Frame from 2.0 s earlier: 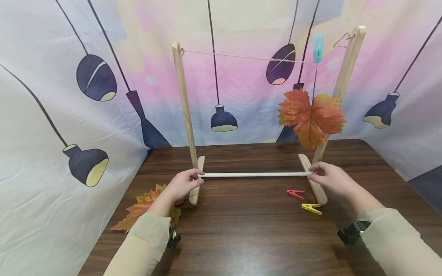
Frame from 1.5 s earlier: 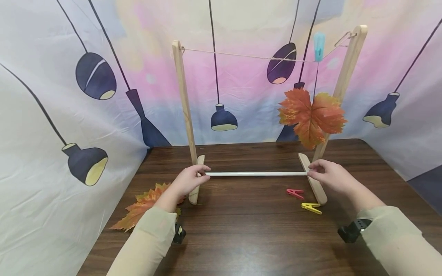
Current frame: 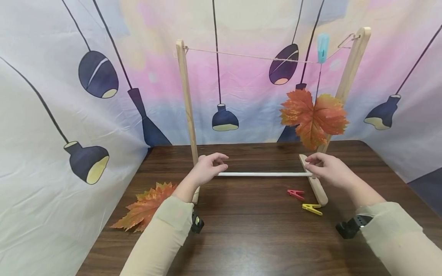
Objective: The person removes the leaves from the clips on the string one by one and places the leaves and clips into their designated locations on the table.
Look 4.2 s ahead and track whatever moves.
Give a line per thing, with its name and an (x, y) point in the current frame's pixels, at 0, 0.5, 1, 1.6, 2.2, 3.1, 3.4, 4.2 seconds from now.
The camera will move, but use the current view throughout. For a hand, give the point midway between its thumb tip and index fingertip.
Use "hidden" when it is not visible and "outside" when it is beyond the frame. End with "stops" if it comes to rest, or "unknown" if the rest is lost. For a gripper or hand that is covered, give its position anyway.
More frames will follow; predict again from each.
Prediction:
left hand: (223, 163) (227, 160) (235, 152) (247, 142) (254, 129) (269, 112) (276, 107) (289, 97)
right hand: (300, 165) (301, 161) (302, 155) (306, 146) (313, 130) (326, 104) (331, 94) (330, 64)

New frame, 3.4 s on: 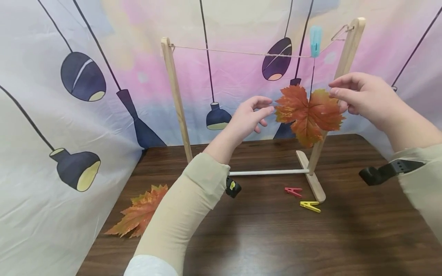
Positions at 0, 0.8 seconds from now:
left hand: (269, 104) (282, 94)
right hand: (325, 90) (323, 58)

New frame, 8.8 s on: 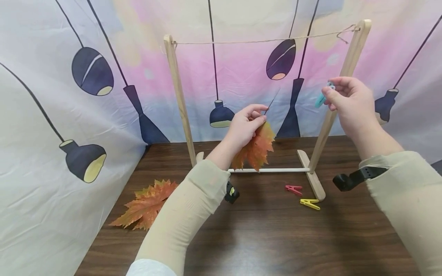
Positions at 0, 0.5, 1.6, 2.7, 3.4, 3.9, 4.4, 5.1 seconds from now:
orange-red maple leaf: (256, 146) (248, 154) (231, 163) (212, 174) (199, 182) (195, 184) (190, 190) (175, 195)
light blue clothespin: (324, 96) (321, 106) (314, 123) (311, 141) (309, 150) (307, 157) (306, 166) (303, 171)
left hand: (262, 112) (252, 122) (236, 133) (222, 148) (211, 157) (208, 160) (203, 168) (189, 169)
right hand: (321, 85) (318, 96) (310, 114) (308, 133) (307, 144) (305, 151) (304, 159) (302, 164)

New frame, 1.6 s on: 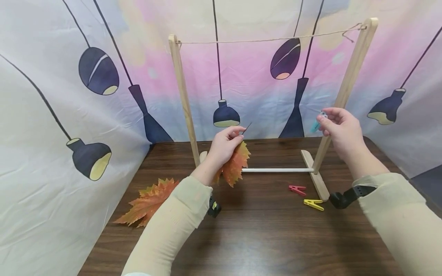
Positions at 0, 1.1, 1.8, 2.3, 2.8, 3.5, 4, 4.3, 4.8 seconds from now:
orange-red maple leaf: (234, 163) (216, 173) (202, 181) (198, 183) (194, 189) (179, 194) (173, 196) (170, 197) (163, 201)
light blue clothespin: (318, 123) (315, 141) (314, 150) (311, 157) (310, 166) (307, 171) (305, 174) (305, 178) (303, 179)
left hand: (239, 133) (226, 147) (215, 156) (211, 159) (207, 167) (193, 168) (186, 169) (183, 171) (175, 175)
right hand: (314, 114) (312, 133) (312, 144) (309, 151) (308, 159) (306, 164) (305, 167) (305, 173) (304, 175)

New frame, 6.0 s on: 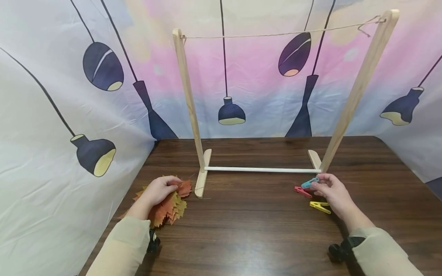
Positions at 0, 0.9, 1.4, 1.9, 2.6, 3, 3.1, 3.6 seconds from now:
light blue clothespin: (309, 183) (305, 184) (303, 183) (300, 188) (297, 197) (296, 200) (296, 201) hidden
right hand: (311, 180) (306, 183) (304, 185) (301, 189) (296, 198) (297, 202) (297, 203) unknown

